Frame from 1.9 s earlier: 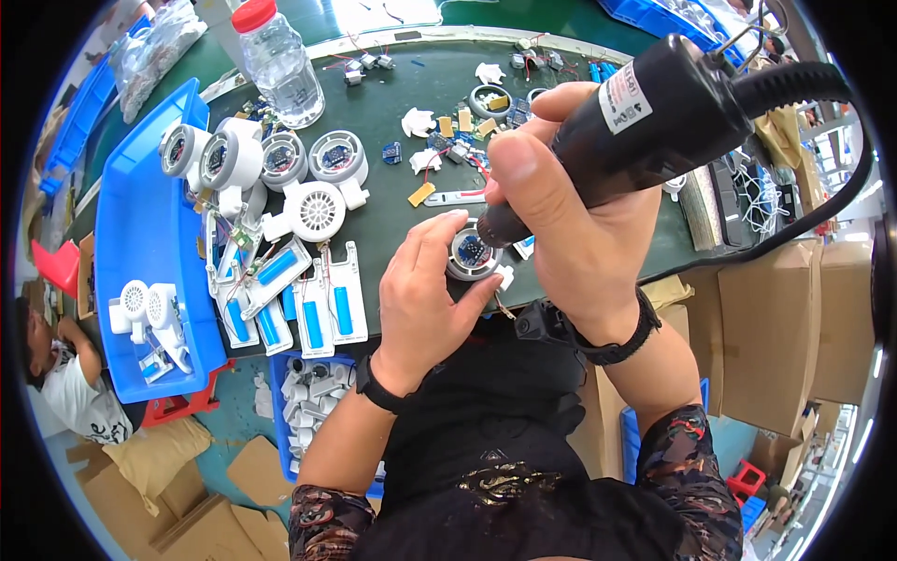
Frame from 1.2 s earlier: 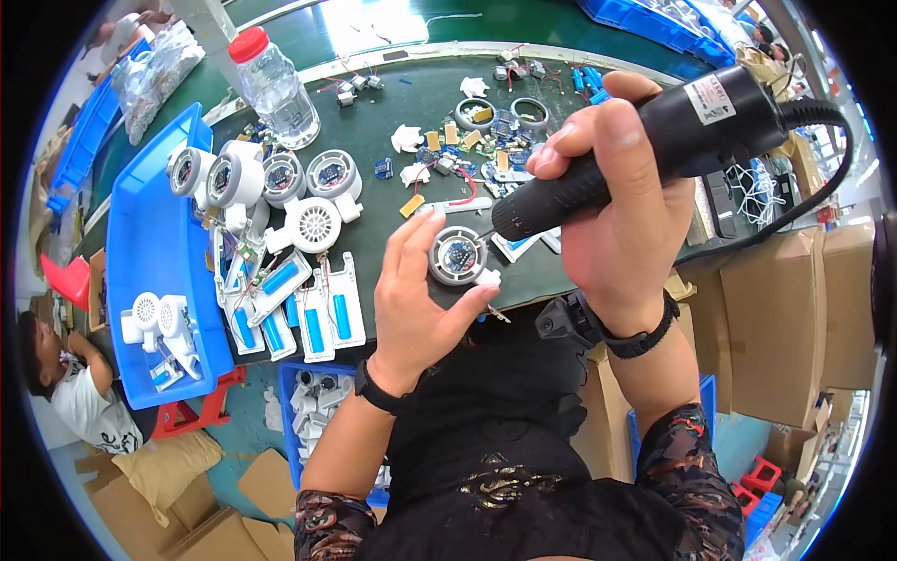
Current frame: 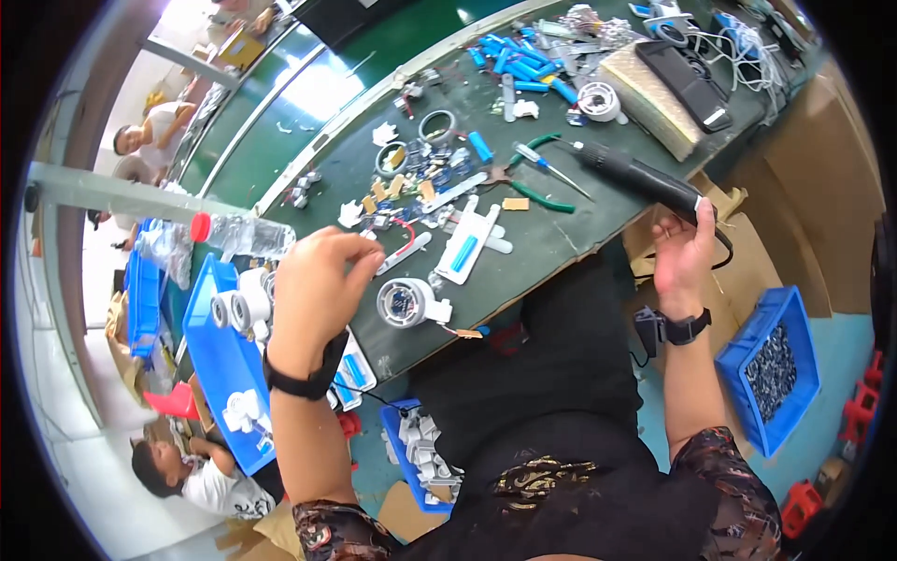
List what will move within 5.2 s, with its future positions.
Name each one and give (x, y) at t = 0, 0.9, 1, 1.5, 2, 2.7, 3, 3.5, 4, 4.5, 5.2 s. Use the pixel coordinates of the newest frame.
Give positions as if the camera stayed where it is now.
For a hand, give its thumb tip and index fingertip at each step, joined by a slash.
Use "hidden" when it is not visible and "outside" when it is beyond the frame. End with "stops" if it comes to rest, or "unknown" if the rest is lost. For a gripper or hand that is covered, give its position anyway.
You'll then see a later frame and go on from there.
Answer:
black electric screwdriver: (638, 177) (608, 169) stops
white fan head with grey ring: (405, 302) (405, 302) (405, 302) (414, 304) (418, 299) (425, 304) (426, 303) (430, 310) stops
small blue circuit board: (401, 302) (401, 302) (401, 302) (407, 305) (418, 309) (435, 317) (437, 315) (432, 331) stops
left hand: (375, 258)/(372, 253) (384, 324)/(364, 290) (415, 345)/(372, 298) (445, 318)/(386, 283) (440, 316)/(391, 284) (442, 320)/(394, 295) (443, 322)/(394, 293) (441, 338)/(399, 286) (439, 345)/(399, 289) (457, 330)/(409, 292) (457, 334)/(412, 292)
right hand: (707, 201)/(686, 196) (531, 336)/(534, 316) (488, 335)/(477, 314) (438, 302)/(407, 288) (442, 300)/(428, 291) (459, 313)/(444, 311) (459, 312)/(444, 309) (456, 325)/(442, 323) (453, 330)/(443, 323) (456, 328)/(447, 318) (456, 336)/(444, 325)

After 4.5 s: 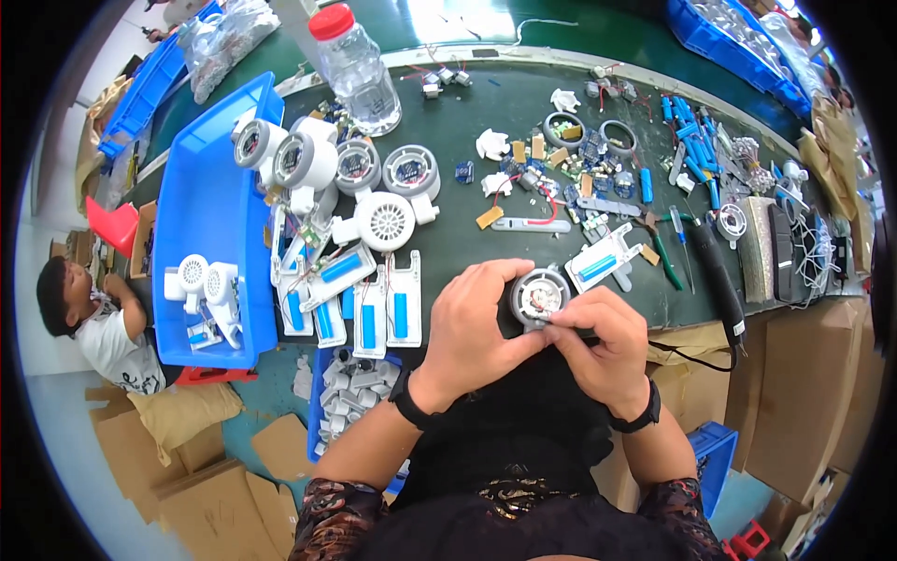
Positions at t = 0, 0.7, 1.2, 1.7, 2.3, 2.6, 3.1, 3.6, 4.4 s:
white fan head with grey ring: (540, 297) (538, 301) (536, 297) (539, 303) (534, 296) (530, 290) (532, 282) (524, 276) (525, 278)
small blue circuit board: (540, 317) (536, 322) (534, 326) (538, 331) (536, 304) (527, 296) (508, 279) (510, 277) (502, 276)
left hand: (546, 330)/(528, 267) (543, 334)/(531, 269) (535, 332)/(528, 270) (534, 335)/(531, 271) (534, 329)/(525, 263) (520, 302)/(535, 269) (512, 288)/(514, 269) (507, 283)/(509, 266) (501, 277)/(500, 258)
right hand: (550, 329)/(559, 318) (546, 337)/(552, 322) (546, 337)/(548, 331) (549, 344)/(550, 337) (547, 312)/(553, 292) (542, 296)/(548, 269) (514, 319)/(539, 281) (516, 305)/(539, 275) (515, 311)/(542, 288)

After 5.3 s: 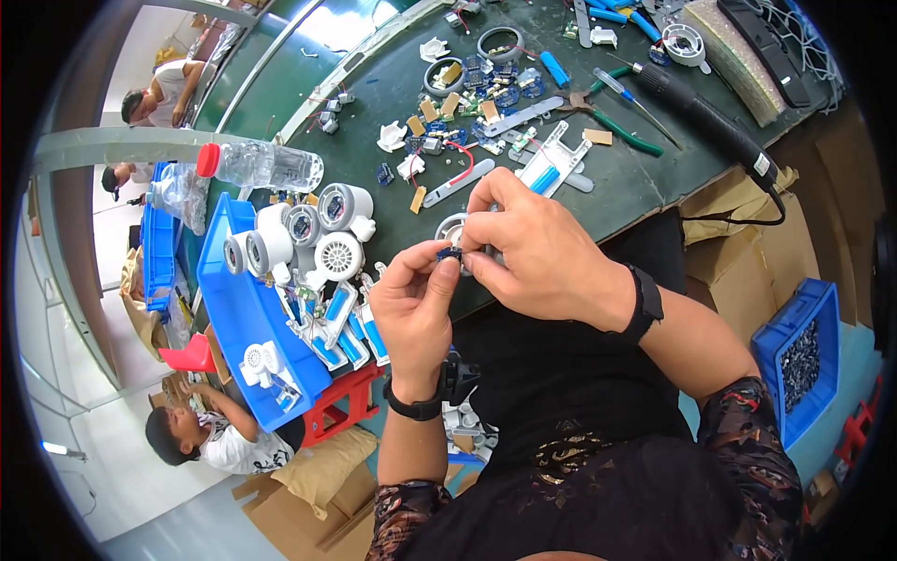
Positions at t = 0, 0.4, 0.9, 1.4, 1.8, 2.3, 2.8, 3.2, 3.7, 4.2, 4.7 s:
white fan head with grey ring: (457, 237) (459, 240) (469, 237) (469, 235) (468, 233) (468, 236) (470, 233) (472, 237) (472, 238) (477, 234) (490, 239)
small blue circuit board: (450, 254) (443, 261) (443, 254) (453, 253) (450, 251) (454, 244) (461, 246) (458, 245) (404, 235) (423, 252) hidden
left hand: (452, 262)/(444, 242) (445, 268)/(437, 250) (438, 262)/(431, 243) (452, 262)/(442, 243) (449, 261)/(436, 244) (446, 249)/(437, 225) (446, 247)/(445, 223) (449, 249)/(442, 224) (407, 243)/(402, 225) (415, 254)/(412, 237) (481, 283)/(446, 216)
right hand: (475, 257)/(481, 249) (478, 258)/(480, 252) (478, 265)/(473, 242) (478, 259)/(478, 249) (478, 254)/(475, 245) (479, 256)/(480, 247) (481, 255)/(481, 252) (490, 250)/(487, 256) (484, 258)/(482, 258) (489, 251)/(485, 239) (509, 260)/(503, 248)

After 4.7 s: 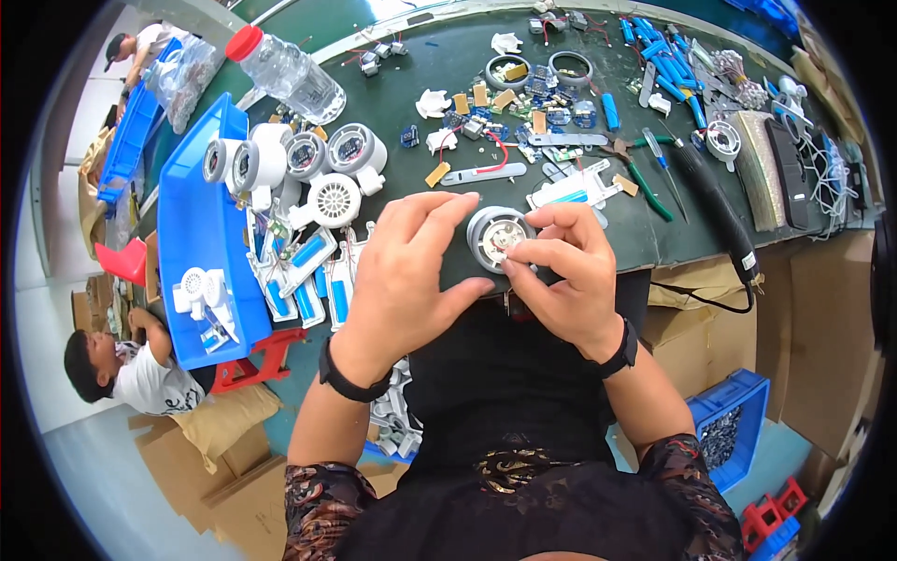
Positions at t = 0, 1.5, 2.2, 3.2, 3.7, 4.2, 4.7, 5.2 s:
white fan head with grey ring: (499, 238) (504, 244) (499, 246) (502, 231) (493, 229) (490, 228) stops
small blue circuit board with white sockets: hidden hidden (480, 123) (440, 214) (464, 242) (460, 243) (452, 250) (469, 249)
left hand: (475, 278)/(475, 201) (462, 258)/(482, 215) (482, 133)/(485, 117) (440, 222)/(444, 188) (461, 249)/(461, 222) (458, 246)/(459, 218) (444, 248)/(449, 228) (460, 251)/(469, 234)
right hand: (508, 265)/(511, 251) (506, 272)/(514, 273) (502, 274)/(511, 275) (502, 255)/(511, 246) (496, 251)/(502, 240) (494, 249)/(500, 240) stops

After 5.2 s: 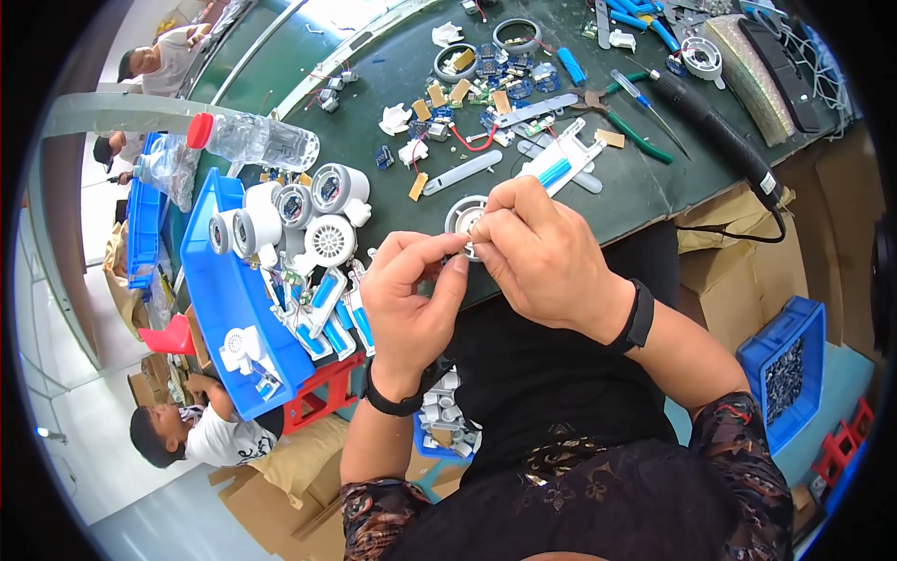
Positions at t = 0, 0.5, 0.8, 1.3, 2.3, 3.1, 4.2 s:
small blue circuit board with white sockets: (464, 252) (456, 252) (451, 252) (461, 247) (454, 246) (461, 226) hidden
left hand: (456, 257)/(458, 238) (458, 246)/(456, 239) (440, 241)/(441, 218) (451, 247)/(448, 230) (448, 238)/(438, 218) (450, 211)/(445, 200) (454, 248)/(463, 231)
right hand: (484, 243)/(488, 233) (485, 244)/(490, 233) (482, 242)/(488, 231) (480, 245)/(483, 233) (490, 251)/(482, 214) (487, 257)/(491, 229) (493, 248)/(491, 236)

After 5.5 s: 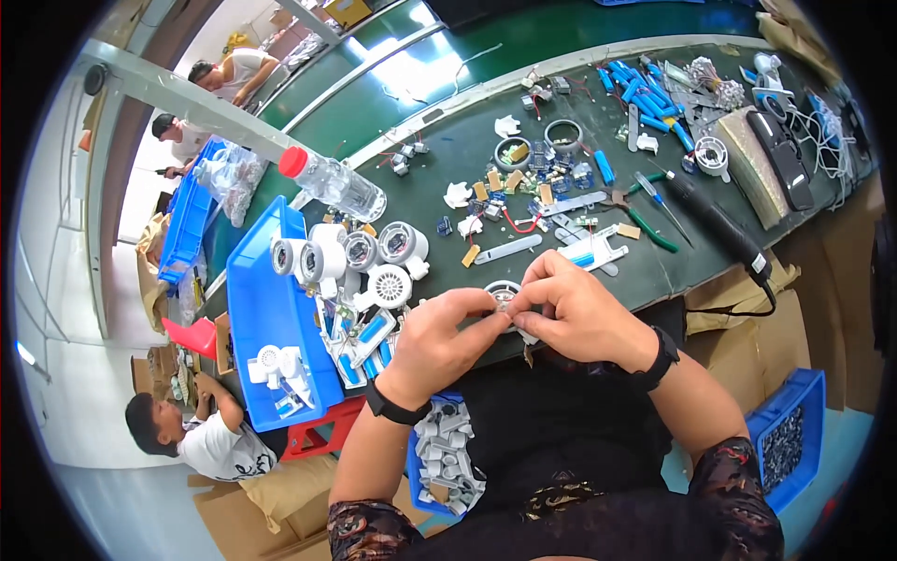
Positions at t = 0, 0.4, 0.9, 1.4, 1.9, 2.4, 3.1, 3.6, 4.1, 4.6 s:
small blue circuit board with white sockets: hidden hidden (483, 301) (483, 303) (487, 307) (488, 307) (491, 311) (491, 312) (497, 313) (492, 307)
left hand: (491, 326)/(504, 317) (485, 317)/(495, 309) (484, 316)/(475, 287) (478, 316)/(477, 276) (478, 317)/(485, 288) (479, 316)/(486, 285) (479, 320)/(488, 291) (479, 321)/(487, 291) (485, 326)/(494, 298) (482, 319)/(490, 288)

